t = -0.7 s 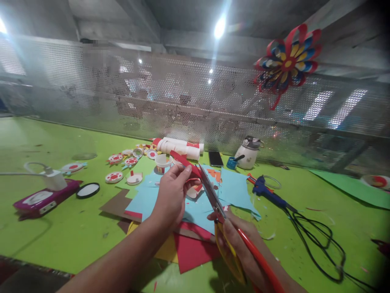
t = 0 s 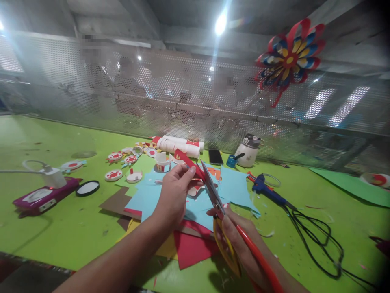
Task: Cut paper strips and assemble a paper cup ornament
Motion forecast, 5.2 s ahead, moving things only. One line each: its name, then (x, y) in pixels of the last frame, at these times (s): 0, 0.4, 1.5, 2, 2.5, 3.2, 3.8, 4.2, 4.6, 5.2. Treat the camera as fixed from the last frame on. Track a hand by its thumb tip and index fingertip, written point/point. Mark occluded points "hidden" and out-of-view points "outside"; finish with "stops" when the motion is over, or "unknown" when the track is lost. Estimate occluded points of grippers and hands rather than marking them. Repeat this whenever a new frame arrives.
red paper strip: (189, 162) (190, 163) (191, 163) (191, 162) (193, 164) (198, 164) (200, 165) stops
left hand: (200, 167)/(196, 174) (200, 168)/(198, 174) (200, 167)/(198, 175) (199, 167)/(198, 175) (199, 167)/(196, 173) (201, 168)/(197, 177) (207, 175)/(202, 180) stops
right hand: (220, 214)/(208, 217) (220, 214)/(209, 217) (221, 214)/(210, 222) (220, 215)/(210, 223) (221, 215)/(209, 226) (221, 213)/(210, 224) (224, 211)/(208, 219) (224, 211)/(209, 217) (223, 212)/(209, 218) (224, 211)/(210, 221)

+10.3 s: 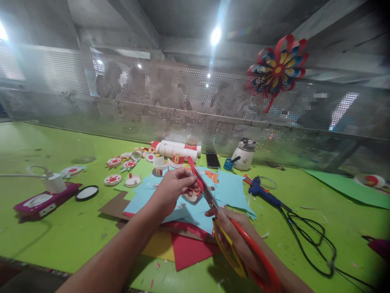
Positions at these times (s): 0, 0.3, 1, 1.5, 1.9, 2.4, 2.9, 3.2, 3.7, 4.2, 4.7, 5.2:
red paper strip: (194, 172) (195, 172) (188, 174) (189, 177) (189, 177) (189, 177) (188, 175) (188, 175) (188, 175) (187, 174) (188, 176) (190, 176)
left hand: (200, 178)/(195, 181) (198, 177)/(194, 180) (189, 167)/(188, 168) (190, 168)/(189, 171) (189, 169)/(187, 172) (189, 169)/(186, 173) (188, 169)/(187, 173) (187, 168)/(187, 173) (187, 168)/(186, 172) (185, 168)/(185, 170) (187, 169)/(186, 172) (189, 170)/(186, 173)
right hand: (217, 210)/(208, 222) (215, 213)/(216, 230) unknown

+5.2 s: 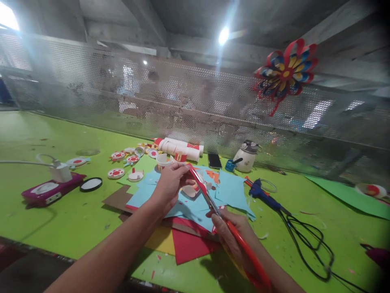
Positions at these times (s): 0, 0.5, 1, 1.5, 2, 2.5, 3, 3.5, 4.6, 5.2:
red paper strip: (194, 173) (197, 174) (197, 175) (197, 174) (198, 176) (199, 176) (199, 177) (200, 181) (202, 186) (203, 187)
left hand: (193, 167)/(191, 170) (195, 168)/(193, 171) (196, 167)/(193, 171) (198, 169)/(194, 173) (198, 169)/(196, 175) (199, 170)/(196, 174) (198, 170)/(196, 174) (199, 171)/(195, 175) (202, 173)/(197, 177) (203, 174)/(196, 177)
right hand: (212, 215)/(210, 230) (208, 219)/(208, 219) (209, 216)/(207, 221) (210, 214)/(206, 221) (211, 213)/(207, 223) (212, 213)/(206, 219) (212, 212)/(205, 217) (214, 210)/(217, 229) (217, 210)/(212, 221) (216, 210)/(213, 222)

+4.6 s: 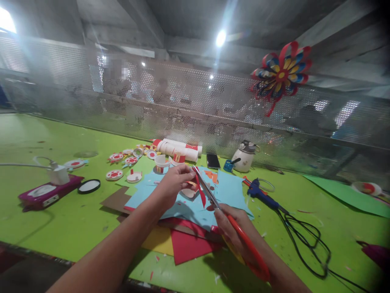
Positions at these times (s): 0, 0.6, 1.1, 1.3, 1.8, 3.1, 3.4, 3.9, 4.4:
large scissors with red and yellow handles: (224, 216) (225, 215) (232, 200) (238, 196) (235, 201) (239, 223) stops
red paper strip: (200, 186) (201, 187) (203, 189) (205, 192) (204, 194) (206, 188) (209, 189) stops
left hand: (199, 173)/(195, 177) (200, 174)/(194, 177) (203, 175)/(197, 179) (204, 177)/(198, 179) (203, 180)/(198, 181) (203, 177)/(199, 180) (205, 177)/(201, 178) (208, 183)/(201, 173) (212, 188)/(205, 180)
right hand: (215, 209)/(210, 221) (213, 209)/(211, 222) (220, 195)/(222, 194) (228, 192)/(230, 189) (232, 199)/(236, 197) (209, 199)/(214, 205) stops

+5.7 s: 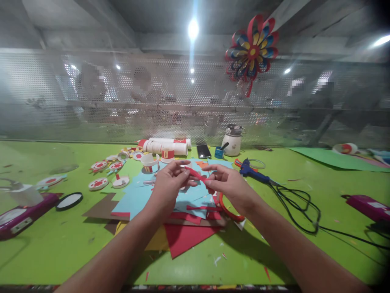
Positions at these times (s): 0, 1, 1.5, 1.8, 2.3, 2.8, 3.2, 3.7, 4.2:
red paper strip: (196, 173) (201, 170) (206, 181) (206, 182) (202, 187) (201, 187) (202, 189) (202, 188) (205, 179)
left hand: (193, 171)/(190, 163) (182, 170)/(185, 165) (207, 188)/(203, 192) (204, 190)/(205, 196) (207, 188)/(202, 193) (205, 185)/(203, 189) (205, 184)/(201, 190) (205, 183)/(203, 187) (206, 186)/(205, 189)
right hand: (204, 182)/(203, 171) (213, 170)/(212, 160) (209, 182)/(203, 170) (210, 181)/(203, 167) (211, 175)/(204, 168) (205, 177)/(208, 186) (206, 176)/(209, 189) (208, 179)/(210, 184) (206, 176)/(209, 183)

